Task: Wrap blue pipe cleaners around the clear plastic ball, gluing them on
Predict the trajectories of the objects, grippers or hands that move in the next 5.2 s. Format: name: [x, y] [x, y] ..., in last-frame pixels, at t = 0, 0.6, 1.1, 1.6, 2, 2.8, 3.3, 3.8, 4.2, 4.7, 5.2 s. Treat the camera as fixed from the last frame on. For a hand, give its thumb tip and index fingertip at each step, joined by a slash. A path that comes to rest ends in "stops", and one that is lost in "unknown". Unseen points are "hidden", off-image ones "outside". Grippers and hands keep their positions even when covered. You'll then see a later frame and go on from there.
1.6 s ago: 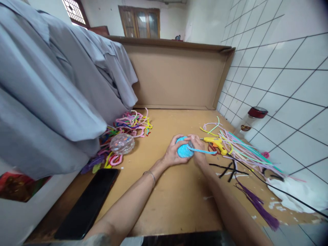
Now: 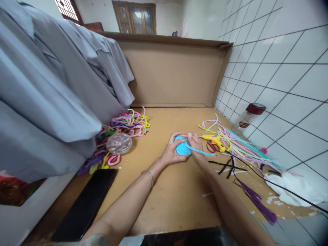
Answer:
left hand: [187, 157]/[187, 141] [184, 152]/[183, 136] [185, 152]/[185, 137] [184, 152]/[185, 136] [183, 151]/[184, 136] [182, 149]/[182, 134] [184, 152]/[184, 135] [184, 153]/[184, 136] [184, 151]/[184, 136] [187, 154]/[184, 136] [185, 149]/[178, 134]
right hand: [189, 134]/[181, 138] [188, 136]/[183, 135] [186, 137]/[184, 137] [187, 137]/[185, 138] [187, 138]/[185, 136] [189, 136]/[185, 138] [188, 136]/[183, 138] [189, 137]/[184, 137] [188, 138]/[182, 137] [187, 138]/[181, 137] [209, 136]/[215, 133]

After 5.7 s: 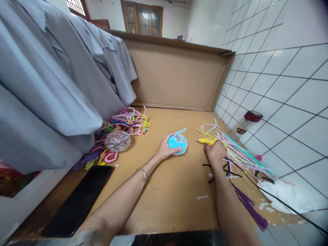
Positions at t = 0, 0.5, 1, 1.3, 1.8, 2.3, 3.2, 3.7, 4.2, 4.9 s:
yellow hot glue gun: [209, 141] [206, 131] [200, 138] [206, 140] [214, 142] [191, 130] [193, 130] stops
right hand: [208, 144]/[216, 142] [206, 136]/[209, 136] [200, 142]/[206, 140] [205, 144]/[213, 143] [214, 146]/[223, 145] [194, 135]/[200, 131] [195, 136]/[198, 132] stops

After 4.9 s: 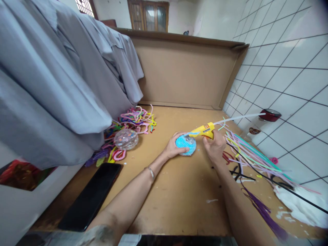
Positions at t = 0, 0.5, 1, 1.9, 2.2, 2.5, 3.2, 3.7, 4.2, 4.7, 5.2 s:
yellow hot glue gun: [204, 131] [204, 130] [204, 130] [209, 137] [209, 138] [208, 140] [218, 146] stops
right hand: [205, 137]/[208, 133] [206, 136]/[208, 132] [206, 136]/[208, 133] [209, 141]/[214, 139] [209, 141]/[214, 141] [209, 141]/[214, 140] [197, 136]/[194, 138] [194, 138]/[195, 138] [193, 140]/[193, 140] stops

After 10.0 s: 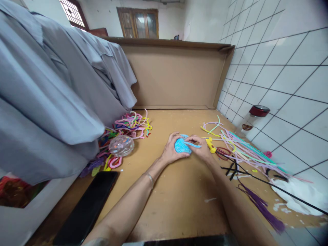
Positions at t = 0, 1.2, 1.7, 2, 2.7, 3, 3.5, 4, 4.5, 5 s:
left hand: [189, 156]/[183, 138] [188, 155]/[184, 139] [188, 154]/[183, 139] [187, 155]/[183, 140] [189, 158]/[186, 144] stops
right hand: [187, 144]/[185, 143] [191, 138]/[186, 133] [181, 135]/[182, 130] [185, 137]/[183, 132] [188, 141]/[186, 134] [188, 141]/[186, 134] [187, 141]/[186, 134] [188, 141]/[187, 135] [186, 140]/[186, 135] [186, 139]/[187, 134]

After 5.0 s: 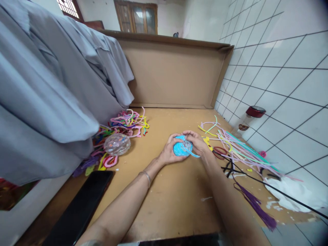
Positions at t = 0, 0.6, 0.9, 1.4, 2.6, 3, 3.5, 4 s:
yellow hot glue gun: [207, 141] [207, 141] [207, 141] [199, 139] [208, 139] [211, 139] [213, 141] [218, 146]
right hand: [184, 138]/[185, 134] [185, 138]/[185, 134] [185, 136]/[183, 134] [204, 143]/[203, 139] unknown

